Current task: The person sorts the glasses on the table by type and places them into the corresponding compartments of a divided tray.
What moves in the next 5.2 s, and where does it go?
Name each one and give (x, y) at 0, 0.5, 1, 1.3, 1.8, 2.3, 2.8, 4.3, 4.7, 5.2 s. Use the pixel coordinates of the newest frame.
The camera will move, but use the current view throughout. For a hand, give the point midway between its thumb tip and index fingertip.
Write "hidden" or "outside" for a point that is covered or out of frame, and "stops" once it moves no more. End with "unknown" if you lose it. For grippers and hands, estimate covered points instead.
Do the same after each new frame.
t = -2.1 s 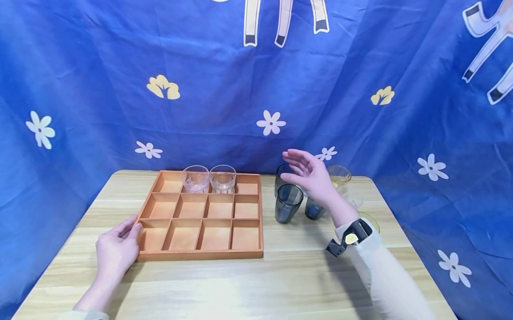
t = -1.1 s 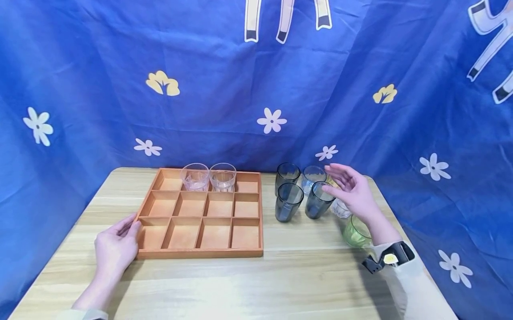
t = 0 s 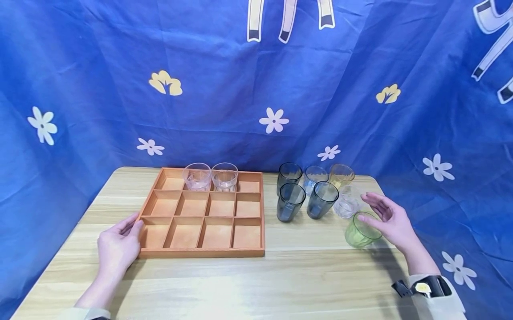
green glass: (363, 230) (363, 230) (365, 232) (366, 232) (359, 225) (318, 216) (285, 209) (214, 189) (204, 189) (194, 194)
right hand: (351, 207) (354, 220) (348, 226) (348, 227) (342, 219) (300, 212) (263, 206) (192, 187) (182, 186) (172, 191)

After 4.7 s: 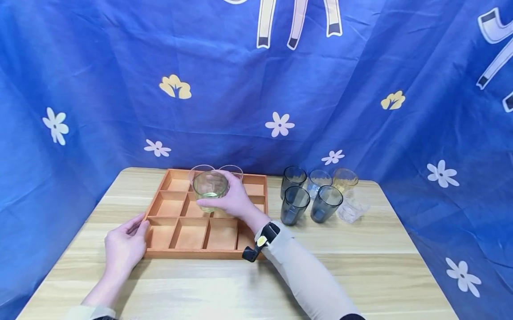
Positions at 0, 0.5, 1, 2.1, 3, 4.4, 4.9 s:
green glass: (211, 191) (201, 196) (197, 197) stops
right hand: (189, 188) (179, 192) (176, 194) (180, 198) (215, 195) (277, 187) (281, 191)

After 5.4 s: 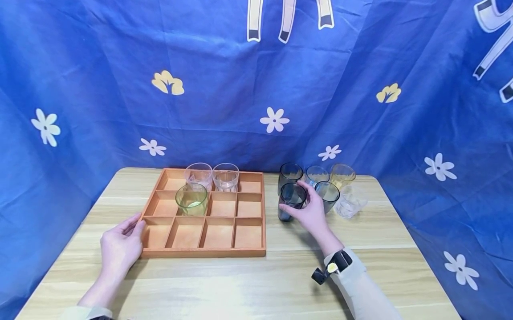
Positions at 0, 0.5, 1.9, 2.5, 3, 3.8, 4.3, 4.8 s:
tall dark gray glass: (292, 202) (291, 202) (268, 201) (247, 201) (222, 205) (189, 214) (183, 221) (183, 225)
right hand: (275, 193) (273, 196) (247, 196) (223, 197) (198, 201) (164, 212) (156, 221) (157, 226)

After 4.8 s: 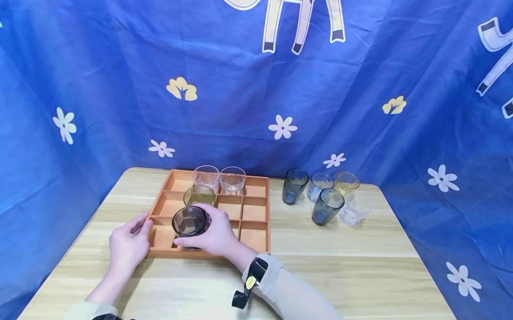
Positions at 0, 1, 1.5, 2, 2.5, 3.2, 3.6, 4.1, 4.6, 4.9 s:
right hand: (166, 225) (179, 222) (204, 217) (244, 209) (279, 194) (316, 187) (319, 191) (314, 197) (311, 198) (309, 195)

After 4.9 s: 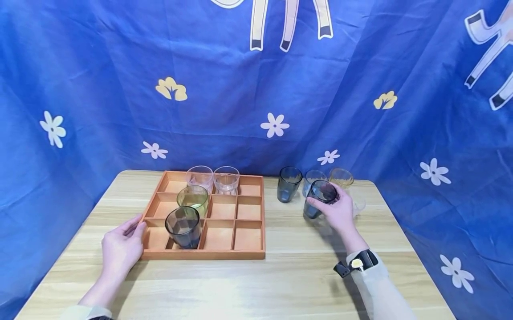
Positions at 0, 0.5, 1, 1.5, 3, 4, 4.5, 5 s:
tall dark gray glass: (320, 200) (313, 197) (303, 200) (295, 200) (242, 210) (220, 224) stops
right hand: (302, 192) (294, 187) (284, 191) (275, 192) (218, 206) (195, 222) (194, 225) (199, 221)

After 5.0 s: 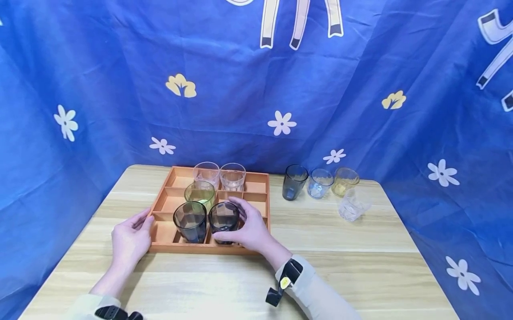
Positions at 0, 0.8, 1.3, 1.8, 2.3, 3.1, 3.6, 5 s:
right hand: (206, 217) (254, 204) (279, 199) (296, 199) (313, 198) (344, 197) (351, 197) (343, 199)

